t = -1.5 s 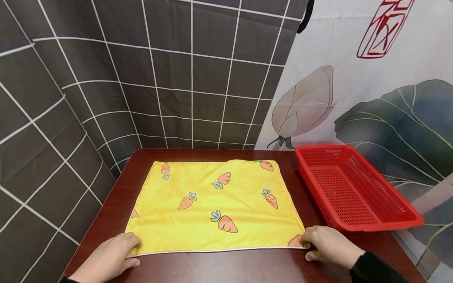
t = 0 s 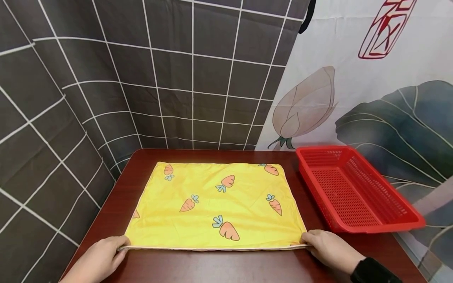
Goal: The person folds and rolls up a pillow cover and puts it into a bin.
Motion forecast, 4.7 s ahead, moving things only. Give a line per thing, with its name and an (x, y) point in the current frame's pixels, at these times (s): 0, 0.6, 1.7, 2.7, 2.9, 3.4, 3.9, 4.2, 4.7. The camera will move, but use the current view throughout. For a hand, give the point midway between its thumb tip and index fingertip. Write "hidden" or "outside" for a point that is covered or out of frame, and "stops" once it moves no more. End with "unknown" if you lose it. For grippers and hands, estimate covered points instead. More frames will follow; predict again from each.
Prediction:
yellow carrot-print pillow cover: (218, 204) (217, 205) (216, 213) (218, 196) (219, 193) (219, 188) (220, 186) (221, 188) (221, 192)
left hand: (130, 253) (125, 251) (121, 235) (134, 174) (137, 170) (144, 161) (150, 162) (158, 166) (165, 182)
right hand: (307, 250) (311, 247) (314, 241) (313, 182) (311, 178) (302, 168) (299, 162) (298, 163) (290, 169)

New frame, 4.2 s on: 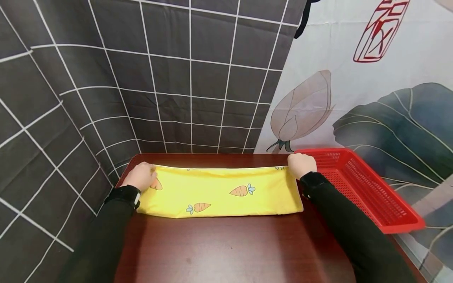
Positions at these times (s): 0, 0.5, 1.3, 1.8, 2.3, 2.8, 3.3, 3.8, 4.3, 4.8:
left hand: (157, 170) (163, 186) (163, 185) (178, 199) (164, 225) (160, 227) (158, 221) (162, 220) (164, 214) (162, 205)
right hand: (296, 166) (289, 172) (284, 190) (279, 195) (286, 221) (289, 223) (291, 223) (292, 224) (292, 224) (286, 231)

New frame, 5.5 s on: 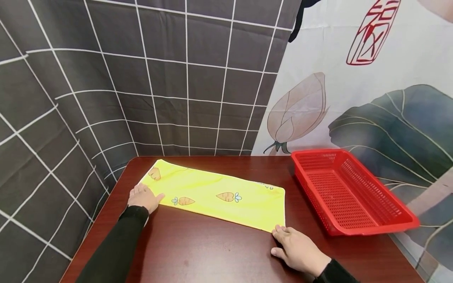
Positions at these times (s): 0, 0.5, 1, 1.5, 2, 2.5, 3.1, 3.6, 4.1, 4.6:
yellow carrot-print pillow cover: (214, 196) (213, 196) (211, 197) (205, 197) (201, 200) stops
left hand: (154, 194) (183, 204) (178, 202) (168, 196) (161, 192) (161, 194) (160, 195) (189, 199) (251, 262) (252, 271)
right hand: (275, 245) (274, 246) (268, 253) (253, 266) (244, 273) (243, 277) (242, 279) (256, 245) (268, 226) (269, 226)

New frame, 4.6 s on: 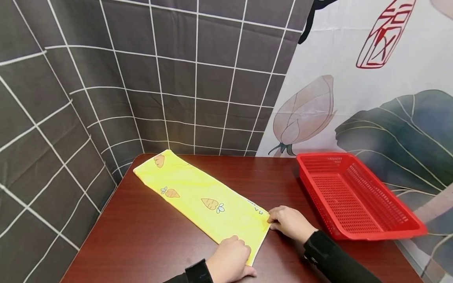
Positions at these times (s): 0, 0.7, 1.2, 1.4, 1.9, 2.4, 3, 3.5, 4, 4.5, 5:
left hand: (254, 271) (254, 265) (251, 259) (249, 257) (248, 255) (247, 263) (247, 265) (246, 265) (245, 265) (241, 261) (240, 260)
right hand: (272, 227) (272, 223) (269, 227) (267, 228) (266, 222) (271, 220) (271, 221) (270, 220) (269, 220) (267, 220) (265, 217)

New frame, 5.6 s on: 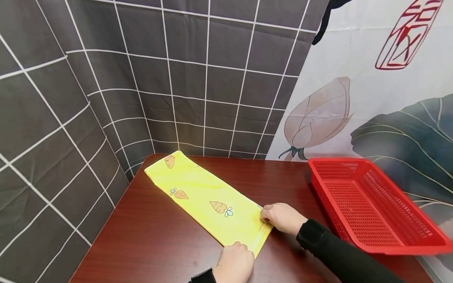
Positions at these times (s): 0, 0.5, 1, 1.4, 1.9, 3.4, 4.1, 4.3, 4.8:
right hand: (271, 222) (274, 230) (272, 231) (274, 235) (272, 232) (268, 222) stops

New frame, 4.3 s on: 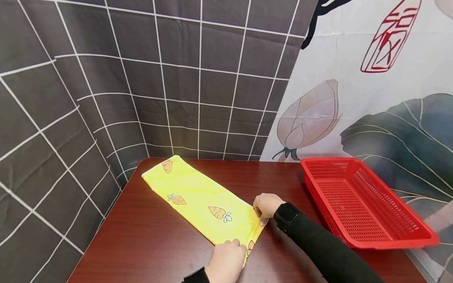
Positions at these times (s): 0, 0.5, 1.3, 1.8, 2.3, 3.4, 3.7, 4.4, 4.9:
left hand: (245, 259) (250, 267) (250, 261) (248, 265) (245, 266) (243, 264) (241, 264) (242, 264) (237, 265)

